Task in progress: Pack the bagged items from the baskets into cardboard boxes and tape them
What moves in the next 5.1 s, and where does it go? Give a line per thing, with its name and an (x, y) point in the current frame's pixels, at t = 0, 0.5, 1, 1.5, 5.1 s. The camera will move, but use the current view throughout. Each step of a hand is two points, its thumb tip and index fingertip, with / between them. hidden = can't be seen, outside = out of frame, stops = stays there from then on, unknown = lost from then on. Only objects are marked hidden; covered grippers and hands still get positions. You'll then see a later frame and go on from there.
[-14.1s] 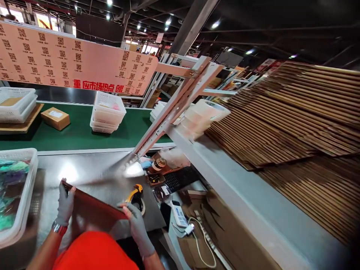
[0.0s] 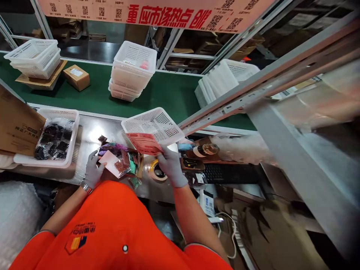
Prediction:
pink and red printed flyer: (145, 143) (136, 143) (149, 163) (148, 143) hidden
white shipping label: (111, 163) (91, 163) (140, 128) (140, 132) (140, 132)
bunch of colorful bagged items: (124, 161) (124, 161) (124, 161) (127, 161) (118, 150)
left hand: (104, 162)/(103, 160) (84, 149)/(85, 151) (139, 127)/(142, 128) (121, 167)/(122, 152) (106, 135)/(107, 137)
right hand: (156, 151)/(151, 148) (147, 147)/(138, 144) (156, 165)/(144, 161) (158, 149)/(154, 149) (134, 166)/(131, 157)

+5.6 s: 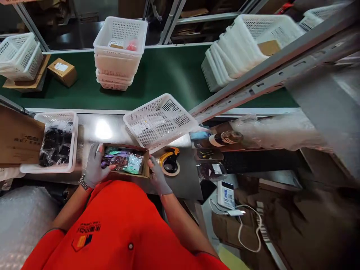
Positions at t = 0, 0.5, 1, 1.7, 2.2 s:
left hand: (114, 162)/(104, 144) (103, 158)/(102, 149) (104, 158)/(104, 148) (111, 178)/(109, 171) (117, 166)/(107, 151)
right hand: (148, 158)/(144, 153) (144, 162)/(135, 156) (137, 167)/(139, 162) (111, 173)/(108, 172) (120, 156)/(118, 148)

